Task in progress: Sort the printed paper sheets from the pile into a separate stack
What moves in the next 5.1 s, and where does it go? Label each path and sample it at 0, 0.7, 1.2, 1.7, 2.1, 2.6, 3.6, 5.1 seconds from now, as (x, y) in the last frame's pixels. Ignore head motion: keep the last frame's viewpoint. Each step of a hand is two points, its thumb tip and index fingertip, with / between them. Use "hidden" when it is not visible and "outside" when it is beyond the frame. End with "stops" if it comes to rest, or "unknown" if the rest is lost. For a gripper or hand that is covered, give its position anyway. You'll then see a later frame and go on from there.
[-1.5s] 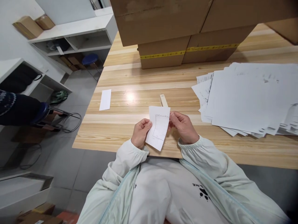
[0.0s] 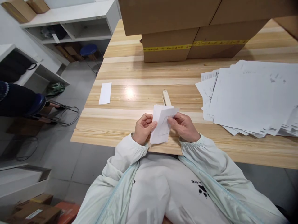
white paper slips with a printed rectangle: (162, 124) (163, 131) (156, 129) (155, 127) (161, 125) (161, 132) (155, 119) (165, 128)
left hand: (157, 121)/(153, 118) (163, 127)/(158, 124) (161, 125)/(156, 120) (151, 117)/(149, 118) (159, 122)/(153, 125) (160, 126)/(154, 132) (145, 124)/(147, 118) (156, 131)/(153, 118)
right hand: (168, 118)/(165, 120) (166, 114)/(166, 123) (159, 126)/(161, 111) (157, 134)/(152, 122) (181, 117)/(177, 123) (168, 120)/(166, 114) (163, 134)/(166, 133) (175, 129)/(174, 125)

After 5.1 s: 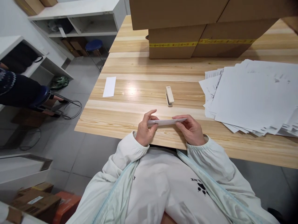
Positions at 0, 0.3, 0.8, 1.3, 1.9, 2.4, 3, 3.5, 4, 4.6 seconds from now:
white paper slips with a printed rectangle: (167, 122) (166, 123) (176, 126) (177, 121) (176, 117) (176, 117) (218, 119) (251, 129) outside outside
small blank white paper slips: (109, 86) (109, 86) (109, 86) (109, 86) (109, 86) (109, 86) (109, 86) (111, 86) (112, 85) (151, 130)
left hand: (157, 124)/(156, 111) (158, 124)/(154, 113) (174, 129)/(176, 126) (173, 125)/(176, 120) (172, 119)/(175, 114) (172, 122)/(174, 116) (173, 128)/(178, 128) (116, 95)/(110, 89) (111, 94)/(108, 87) (152, 146)/(149, 133)
right hand: (176, 123)/(175, 119) (177, 122)/(177, 121) (177, 113)/(177, 108) (176, 107)/(175, 103) (160, 82)/(159, 85) (161, 81)/(159, 80) (201, 131)/(192, 123) unknown

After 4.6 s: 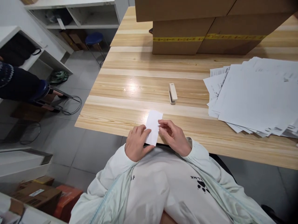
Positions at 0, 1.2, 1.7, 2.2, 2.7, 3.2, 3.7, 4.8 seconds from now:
small blank white paper slips: (153, 127) (159, 129) (164, 123) (167, 124) (153, 125) (156, 125) (162, 132) (162, 132)
left hand: (153, 143)/(150, 130) (152, 117)/(167, 119) (164, 126)/(163, 111) (167, 129)/(167, 115) (149, 118)/(162, 119) (156, 120)/(164, 117) unknown
right hand: (160, 128)/(158, 124) (166, 137)/(159, 141) (168, 125)/(169, 127) (168, 124)/(170, 127) (194, 115)/(191, 118) (178, 121)/(184, 131) (166, 123)/(165, 117) (178, 120)/(180, 126)

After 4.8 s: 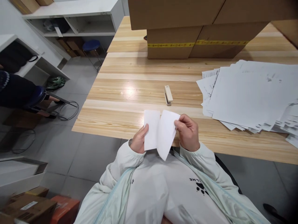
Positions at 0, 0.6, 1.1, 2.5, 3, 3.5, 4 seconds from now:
small blank white paper slips: (159, 132) (163, 134) (159, 135) (165, 125) (172, 119) (170, 116) (169, 116)
left hand: (150, 123)/(157, 121) (164, 126)/(164, 113) (169, 135)/(170, 130) (162, 126)/(157, 118) (174, 126)/(177, 123) (168, 120)/(173, 115) (167, 120)/(172, 115)
right hand: (174, 121)/(177, 126) (165, 120)/(167, 125) (164, 120)/(159, 115) (179, 117)/(179, 116) (176, 107)/(174, 102) (178, 86)/(176, 86) (160, 80)/(159, 76)

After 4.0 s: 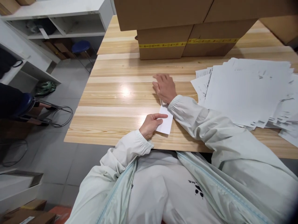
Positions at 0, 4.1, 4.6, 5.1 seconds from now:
large pile of printed sheets: (245, 93) (238, 100) (239, 100) (243, 99)
right hand: (154, 82)/(153, 78) (258, 82)/(251, 83) (258, 82)/(251, 82) (258, 81)/(254, 80)

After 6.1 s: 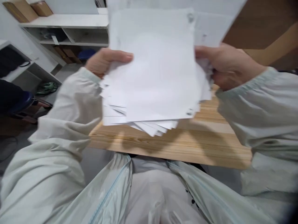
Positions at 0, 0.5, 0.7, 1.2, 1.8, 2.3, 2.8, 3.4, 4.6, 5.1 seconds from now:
large pile of printed sheets: (158, 65) (110, 102) (110, 103) (113, 103) stops
cream stapler: (159, 102) (159, 102) (159, 100) (160, 95) (169, 96) stops
thin set of white sheets: hidden hidden hidden hidden hidden (114, 111) (112, 104) (108, 102) (173, 128) (178, 119)
right hand: (186, 51)/(182, 46) (125, 92)/(131, 90) (140, 99)/(147, 86) (158, 100)/(156, 96) (166, 121)/(166, 114) (167, 120)/(167, 114) (129, 112)/(127, 110) (124, 108)/(122, 109) (188, 122)/(186, 126) (207, 115)/(205, 118)

